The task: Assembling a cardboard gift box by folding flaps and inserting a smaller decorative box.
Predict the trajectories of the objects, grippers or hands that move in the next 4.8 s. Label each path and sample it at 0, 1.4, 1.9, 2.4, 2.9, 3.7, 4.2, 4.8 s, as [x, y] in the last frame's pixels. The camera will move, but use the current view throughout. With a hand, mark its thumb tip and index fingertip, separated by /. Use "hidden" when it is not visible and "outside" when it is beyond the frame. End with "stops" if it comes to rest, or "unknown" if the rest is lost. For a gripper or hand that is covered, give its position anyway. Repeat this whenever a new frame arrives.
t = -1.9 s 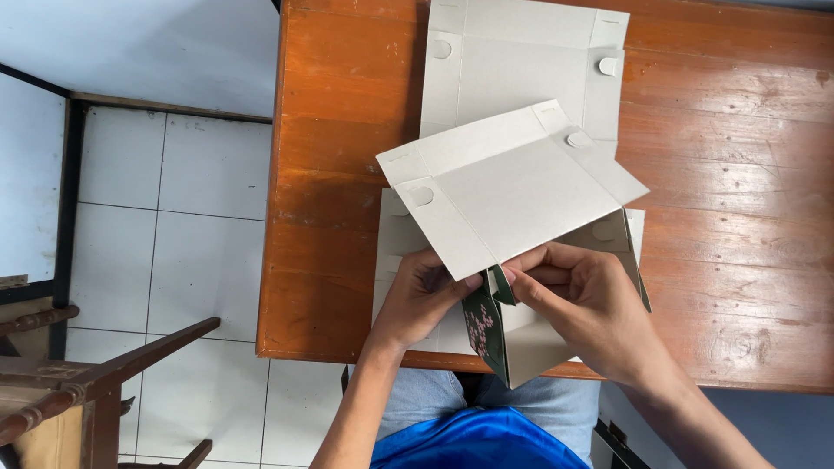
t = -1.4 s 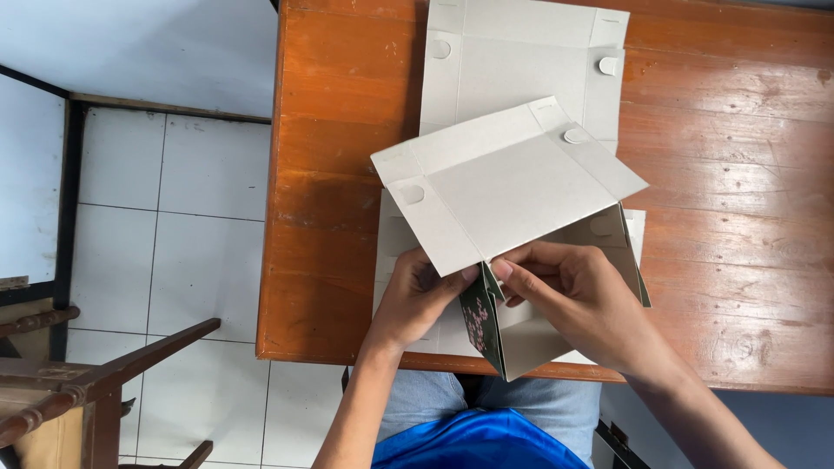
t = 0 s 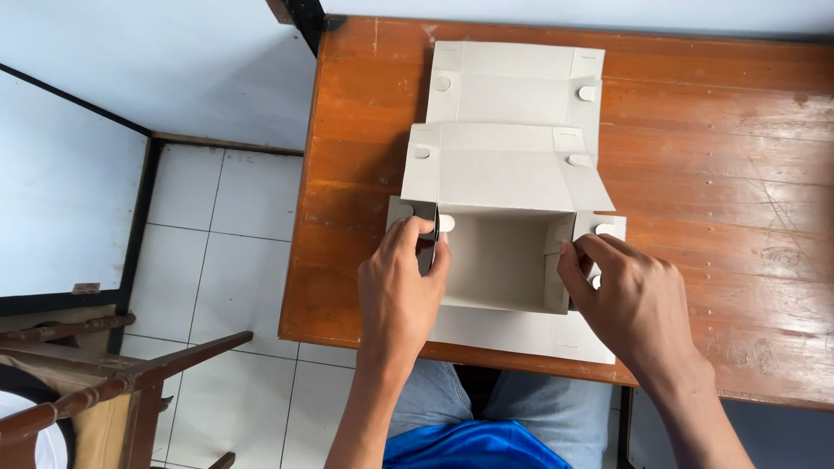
left hand: [442, 239]/[432, 238] [436, 237]/[432, 251] [457, 285]/[423, 314] [445, 283]/[429, 311] [437, 280]/[422, 317] [442, 263]/[425, 288] [435, 165]/[416, 134] [434, 172]/[444, 137]
right hand: [573, 250]/[595, 283] [574, 240]/[588, 269] [561, 301]/[609, 337] [571, 291]/[613, 331] [578, 289]/[604, 336] [601, 247]/[595, 291] [609, 186]/[611, 173] [583, 183]/[601, 161]

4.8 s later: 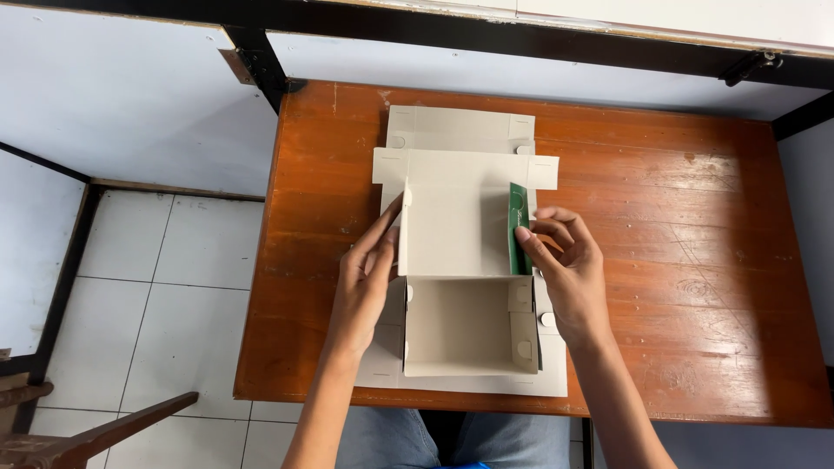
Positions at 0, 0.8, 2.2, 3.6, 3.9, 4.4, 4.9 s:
green illustrated cardboard gift box: [467, 271] [466, 279] [469, 283] [474, 276] [477, 279] [478, 285] [487, 292]
left hand: [391, 227]/[400, 194] [400, 207]/[408, 228] [421, 208]/[427, 239] [431, 246]/[403, 191] [442, 250]/[407, 196] [447, 258]/[415, 204] [335, 214]/[415, 199]
right hand: [525, 232]/[538, 213] [532, 212]/[527, 233] [547, 199]/[538, 232] [599, 189]/[551, 174] [619, 191]/[543, 183] [569, 181]/[559, 208] [561, 180]/[557, 204]

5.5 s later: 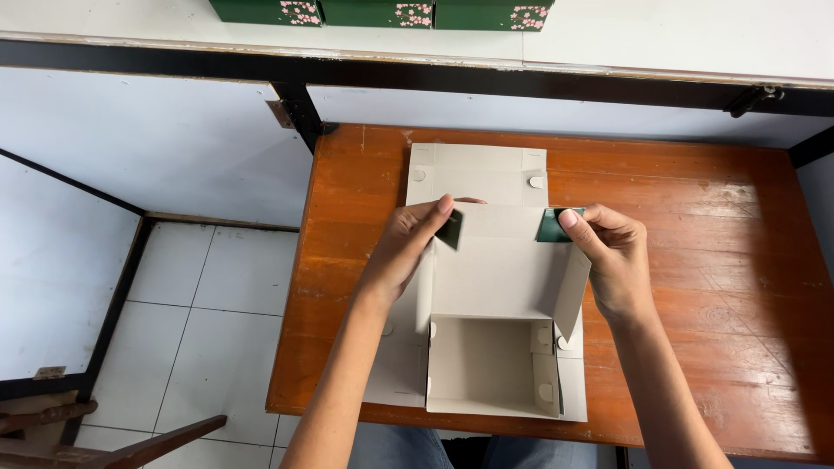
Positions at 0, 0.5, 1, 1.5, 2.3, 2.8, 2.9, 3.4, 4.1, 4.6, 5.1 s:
green illustrated cardboard gift box: [494, 313] [491, 313] [489, 313] [492, 319] [503, 318] [509, 323] [508, 324] [496, 327] stops
left hand: [447, 201]/[466, 212] [459, 202]/[442, 241] [433, 221]/[450, 181] [453, 260]/[466, 232] [579, 298]/[576, 283] [574, 303]/[580, 291] [570, 300]/[578, 288] [565, 288]/[568, 280] [564, 291]/[571, 282] [568, 299]/[579, 287] [576, 301]/[569, 281]
right hand: [563, 214]/[561, 232] [559, 213]/[558, 230] [576, 212]/[543, 213] [567, 270]/[561, 230] [568, 309]/[586, 251] [574, 316]/[588, 254] [579, 315]/[590, 262] [590, 291]/[569, 283] [570, 285]/[561, 287] [568, 285]/[562, 292] [571, 288]/[560, 297]

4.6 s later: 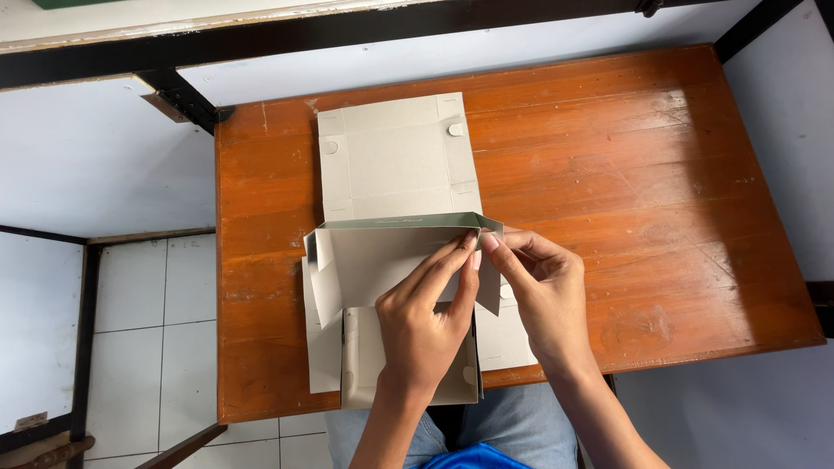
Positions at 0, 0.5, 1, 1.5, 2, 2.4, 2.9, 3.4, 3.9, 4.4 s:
green illustrated cardboard gift box: [403, 300] [403, 301] [403, 301] [401, 301] [400, 300] [411, 306] [398, 298] [391, 308] [369, 317] [366, 316]
left hand: [474, 255]/[480, 241] [481, 256]/[470, 236] [469, 254]/[475, 236] [459, 250]/[467, 231] [467, 256]/[468, 222] [378, 296]/[379, 274] [324, 266]/[313, 226] [324, 285]/[310, 246] [303, 286]/[301, 262] [293, 282]/[302, 268]
right hand: [477, 239]/[476, 247] [480, 241]/[474, 252] [488, 243]/[478, 250] [481, 265]/[488, 251] [477, 261]/[477, 236] [491, 241]/[493, 238] [490, 236]/[491, 235] [338, 319]/[344, 296] [329, 279]/[330, 271] [330, 280]/[339, 271]

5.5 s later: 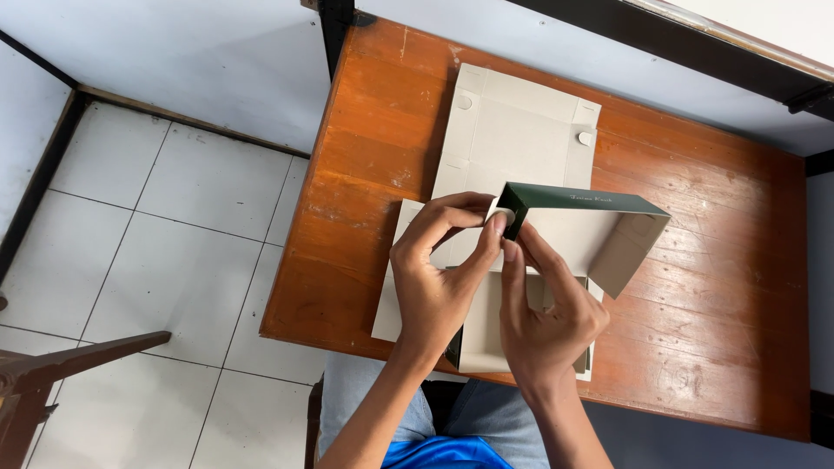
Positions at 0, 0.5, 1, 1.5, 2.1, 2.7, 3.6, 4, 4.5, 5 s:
green illustrated cardboard gift box: [545, 276] [539, 271] [531, 259] [530, 260] [539, 264] [558, 273] [545, 297] [534, 299] [531, 289] [533, 297]
left hand: [498, 219]/[494, 231] [494, 222]/[492, 230] [494, 218]/[492, 210] [507, 222]/[486, 203] [505, 204]/[496, 214] [512, 206]/[504, 232] [475, 317]/[470, 292] [465, 320]/[458, 312] [459, 311]/[447, 320] [475, 353]/[458, 294]
right hand: [515, 246]/[524, 229] [508, 243]/[523, 230] [520, 236]/[525, 221] [518, 219]/[513, 214] [523, 206]/[511, 208] [663, 234]/[650, 247] [573, 352]/[628, 324] [571, 344]/[577, 368] [575, 334]/[611, 368] [621, 357]/[610, 346]

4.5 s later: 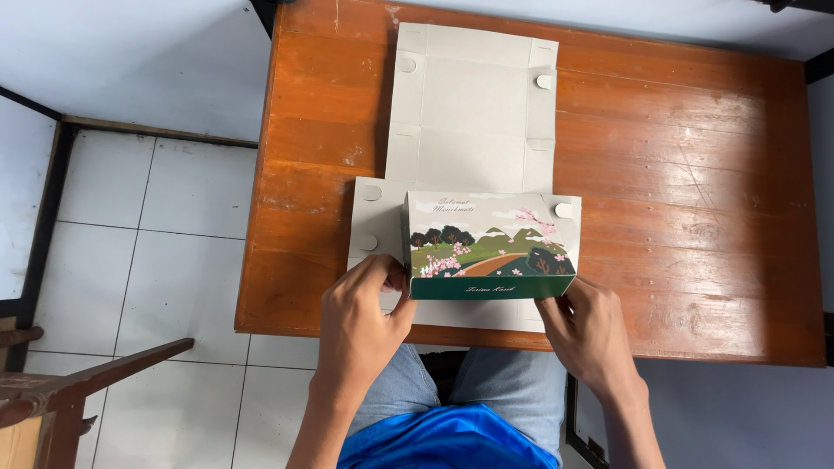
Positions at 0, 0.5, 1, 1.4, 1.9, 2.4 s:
green illustrated cardboard gift box: [487, 248] [496, 256] [485, 254] [485, 253] [487, 252] [496, 262]
left hand: [413, 280]/[401, 291] [420, 320]/[404, 263] [430, 275]/[416, 223] [427, 268]/[401, 204] [449, 258]/[422, 201] [452, 273]/[418, 218]
right hand: [544, 287]/[581, 316] [587, 304]/[579, 294] [552, 277]/[552, 254] [546, 277]/[570, 221] [543, 259]/[553, 218] [551, 290]/[575, 229]

